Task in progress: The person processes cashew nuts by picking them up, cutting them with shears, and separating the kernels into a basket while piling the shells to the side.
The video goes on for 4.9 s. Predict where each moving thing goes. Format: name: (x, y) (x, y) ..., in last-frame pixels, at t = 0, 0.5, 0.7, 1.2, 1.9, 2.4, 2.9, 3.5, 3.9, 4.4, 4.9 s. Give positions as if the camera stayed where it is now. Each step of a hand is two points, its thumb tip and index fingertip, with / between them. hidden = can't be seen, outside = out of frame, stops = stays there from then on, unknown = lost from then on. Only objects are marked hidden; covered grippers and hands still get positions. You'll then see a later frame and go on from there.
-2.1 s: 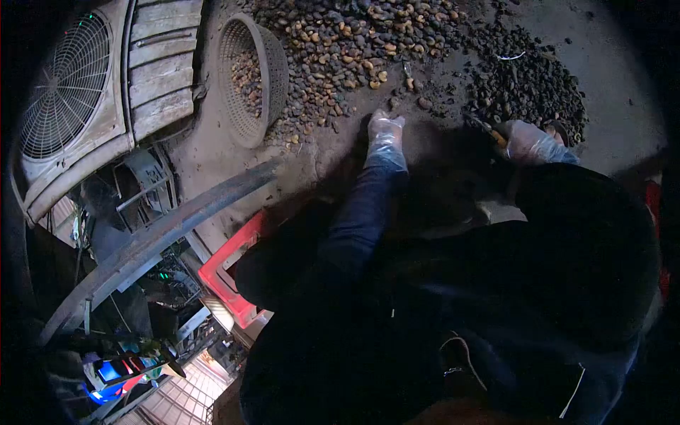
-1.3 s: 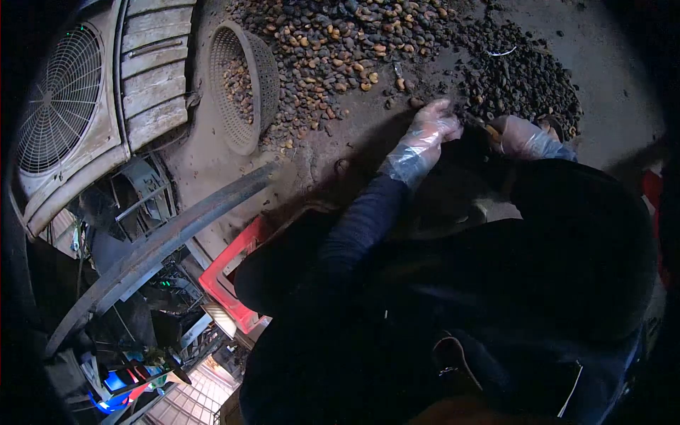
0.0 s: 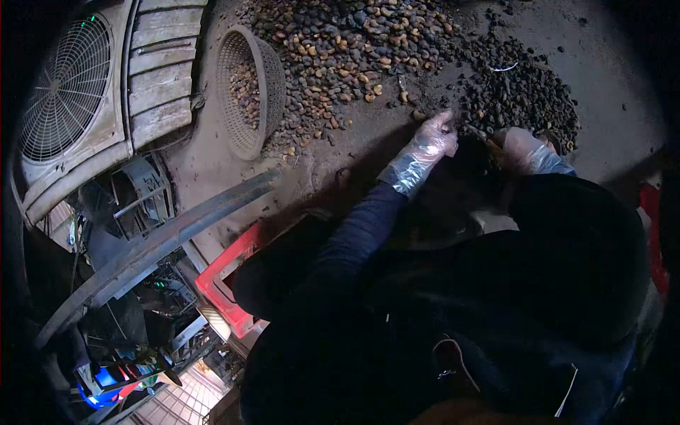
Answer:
yellow-handled cutting tool: (488, 141) (488, 140) (485, 140) (486, 137) (488, 134) (487, 135) (488, 136) (491, 134) (499, 130) (493, 127) (489, 128)
brown cashew nut: (404, 97) (404, 97) (404, 97) (404, 97) (411, 90) (460, 118) hidden hidden hidden hidden hidden
dark brown cashew nut: (419, 115) (419, 115) (419, 115) (419, 115) (419, 115) (419, 115) (414, 107) (466, 114) hidden hidden hidden
left hand: (457, 135)/(455, 113) (413, 110)/(411, 101) (441, 119)/(444, 111) (454, 131)/(457, 120) (426, 91)/(429, 93) (449, 115)/(451, 116) (422, 113)/(419, 112) (459, 117)/(461, 113) (427, 93)/(432, 94) (447, 94)/(447, 93) (453, 102)/(453, 107)
right hand: (495, 155)/(496, 144) (498, 155)/(497, 140) (497, 153)/(495, 134) (498, 155)/(495, 136) (495, 146)/(497, 129) (499, 153)/(496, 134) (499, 149)/(499, 134) (495, 150)/(497, 138) (499, 144)/(502, 132) (497, 141)/(498, 116) (496, 139)/(493, 107)

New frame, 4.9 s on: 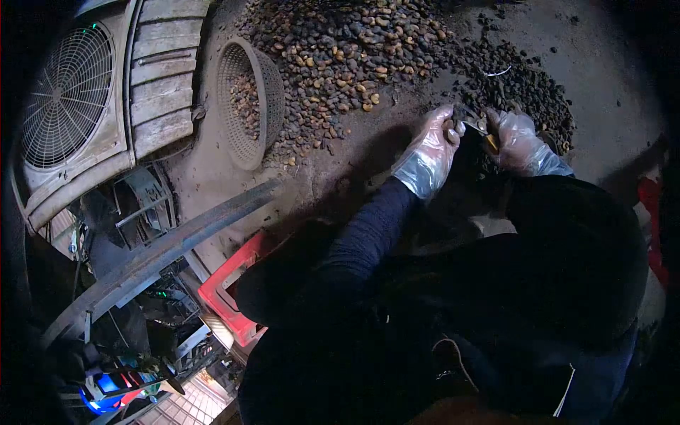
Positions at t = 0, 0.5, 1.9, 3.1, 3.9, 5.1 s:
yellow-handled cutting tool: (484, 133) (488, 134) (501, 126) (525, 71) (457, 104) (469, 122)
left hand: (448, 108)/(448, 113) (455, 110)/(458, 112) (331, 99)/(328, 95) (372, 106)/(372, 98) (414, 107)/(403, 70) (380, 110)/(379, 111)
right hand: (492, 143)/(488, 111) (498, 154)/(498, 135) (495, 147)/(501, 135) (565, 99)/(570, 85) (489, 127)/(511, 112) (484, 140)/(483, 133)

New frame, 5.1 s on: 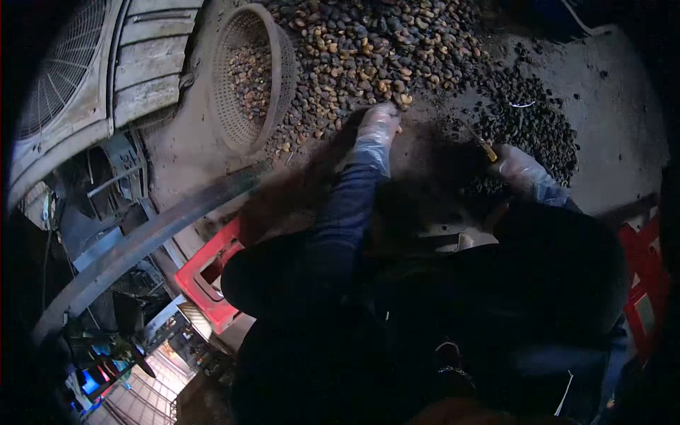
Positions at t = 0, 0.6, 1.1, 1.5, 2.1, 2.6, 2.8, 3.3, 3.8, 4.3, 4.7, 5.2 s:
yellow-handled cutting tool: (484, 147) (488, 148) (487, 153) (491, 156) (494, 157) (494, 157) (489, 157) (483, 160) (485, 160) (490, 157) stops
left hand: (397, 114)/(395, 114) (308, 83)/(320, 74) (388, 130)/(387, 128) (400, 120)/(396, 116) (326, 98)/(331, 92) (380, 96)/(369, 89) (380, 102)/(372, 96) (447, 132)/(446, 126) (457, 137)/(455, 130) (348, 90)/(362, 80) (406, 110)/(402, 105) (399, 92)/(396, 93)
right hand: (496, 169)/(495, 159) (491, 171)/(492, 158) (496, 178)/(496, 164) (493, 175)/(499, 168) (496, 179)/(499, 167) (498, 180)/(498, 165) (498, 180)/(497, 163) (491, 186)/(490, 168) (490, 183)/(490, 175) (491, 177)/(497, 172) stops

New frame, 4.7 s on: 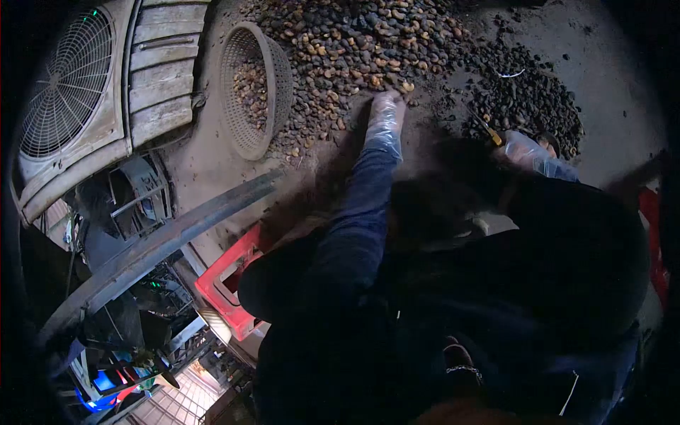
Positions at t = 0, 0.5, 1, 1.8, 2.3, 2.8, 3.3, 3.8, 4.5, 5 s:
left hand: (401, 100)/(397, 96) (391, 83)/(389, 85) (435, 106)/(436, 104) (398, 107)/(398, 106) (446, 117)/(442, 107) (431, 108)/(431, 100) (434, 111)/(431, 108) (450, 106)/(449, 113) outside (417, 91)/(407, 84)
right hand: (494, 155)/(498, 147) (497, 152)/(497, 144) (492, 154)/(489, 140) (495, 154)/(494, 145) (498, 150)/(496, 137) (500, 150)/(500, 139) (501, 156)/(502, 141) (494, 151)/(494, 130) (499, 151)/(501, 134) (496, 148)/(499, 133)

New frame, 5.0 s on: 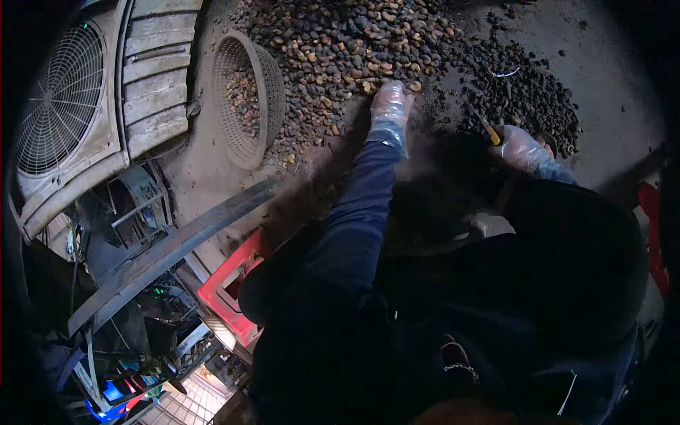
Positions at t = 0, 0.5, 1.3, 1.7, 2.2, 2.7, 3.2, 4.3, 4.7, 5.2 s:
left hand: (410, 94)/(400, 87) (437, 111)/(436, 100) (446, 110)/(449, 96) (434, 101)/(439, 102) (452, 109)/(452, 98) (459, 112)/(459, 103) (431, 92)/(429, 86) (396, 80)/(393, 77) (378, 102)/(385, 95) (379, 83)/(375, 80)

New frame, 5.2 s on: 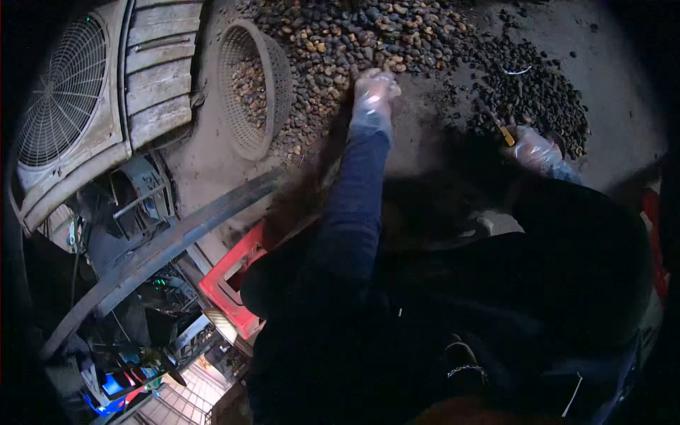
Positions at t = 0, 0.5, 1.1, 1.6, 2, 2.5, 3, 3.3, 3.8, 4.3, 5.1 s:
yellow-handled cutting tool: (504, 131) (492, 137) (494, 142) (496, 142) (502, 138) (498, 137) (493, 135) (499, 136) (501, 128) (503, 129) (497, 129)
left hand: (390, 76)/(385, 72) (463, 116)/(462, 102) (475, 113)/(477, 113) (455, 103)/(457, 108) (381, 93)/(383, 96) (400, 90)/(400, 94) (456, 106)/(459, 107) (463, 108)/(464, 108) (328, 81)/(338, 79) (385, 54)/(380, 54) (467, 109)/(468, 110)
right hand: (502, 149)/(505, 134) (498, 158)/(497, 144) (500, 161)/(500, 147) (496, 158)/(498, 143) (498, 156)/(500, 141) (503, 151)/(506, 137) (502, 141)/(500, 121) (509, 155)/(512, 136) (504, 147)/(507, 132) (504, 147)/(505, 132) (499, 147)/(497, 126)

